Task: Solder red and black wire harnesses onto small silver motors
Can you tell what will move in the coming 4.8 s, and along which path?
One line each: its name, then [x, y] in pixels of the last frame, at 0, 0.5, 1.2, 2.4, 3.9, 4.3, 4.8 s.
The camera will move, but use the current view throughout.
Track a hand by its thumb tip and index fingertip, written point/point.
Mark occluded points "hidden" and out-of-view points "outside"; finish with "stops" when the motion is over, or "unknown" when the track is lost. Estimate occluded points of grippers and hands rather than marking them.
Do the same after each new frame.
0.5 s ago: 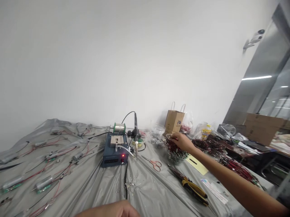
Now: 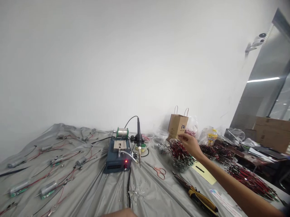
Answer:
small silver motor: hidden hidden outside [134, 176] [134, 169] stops
short red wire: hidden hidden outside hidden [143, 172] stops
red and black wire harness with green board: hidden [183, 141] [165, 201] [144, 166] [145, 179] stops
right hand: [178, 137]/[178, 135] [182, 133]/[181, 131] [165, 180]/[164, 182] [150, 160]/[149, 162] [146, 166]/[145, 170] stops

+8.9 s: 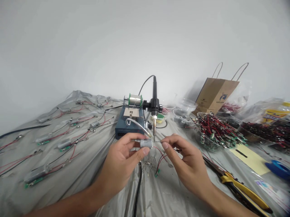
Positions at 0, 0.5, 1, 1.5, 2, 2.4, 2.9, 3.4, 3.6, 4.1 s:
small silver motor: [146, 144] [146, 144] [146, 144] [146, 144] [146, 145] [146, 147] [148, 154] [150, 168] [141, 158] [104, 176]
short red wire: [159, 150] [159, 150] [159, 150] [159, 150] [159, 151] [159, 153] [163, 161] [193, 182] [188, 172] [119, 144]
red and black wire harness with green board: [160, 159] [160, 159] [160, 159] [160, 159] [160, 160] [161, 161] [168, 166] [173, 203] [172, 186] [116, 164]
left hand: [150, 145]/[147, 138] [149, 145]/[147, 138] [150, 146]/[147, 138] [150, 146]/[147, 138] [150, 147]/[147, 139] [150, 148]/[146, 141] [151, 157]/[148, 151] [156, 173]/[147, 153] [148, 165]/[140, 145] [100, 187]/[100, 170]
right hand: [164, 143]/[162, 147] [163, 143]/[162, 147] [164, 143]/[162, 147] [163, 144]/[162, 148] [163, 144]/[161, 149] [163, 146]/[162, 150] [168, 152]/[167, 159] outside/[170, 192] outside/[150, 202] [107, 194]/[122, 168]

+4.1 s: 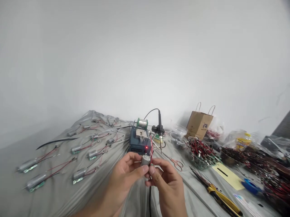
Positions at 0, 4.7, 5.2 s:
short red wire: hidden [174, 121] [182, 138]
right hand: [150, 166]/[151, 160] [175, 119]/[173, 121] unknown

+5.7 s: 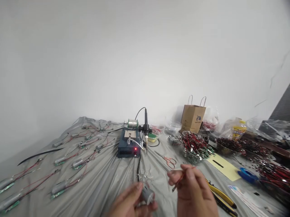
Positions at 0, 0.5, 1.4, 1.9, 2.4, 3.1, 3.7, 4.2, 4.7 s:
small silver motor: hidden [137, 170] [138, 160] stops
short red wire: [179, 180] [162, 162] [158, 149] [154, 157] [154, 153] stops
right hand: [183, 169]/[175, 168] [161, 159]/[156, 158] [161, 151]/[158, 149] [156, 157]/[155, 159] [156, 153]/[155, 156] stops

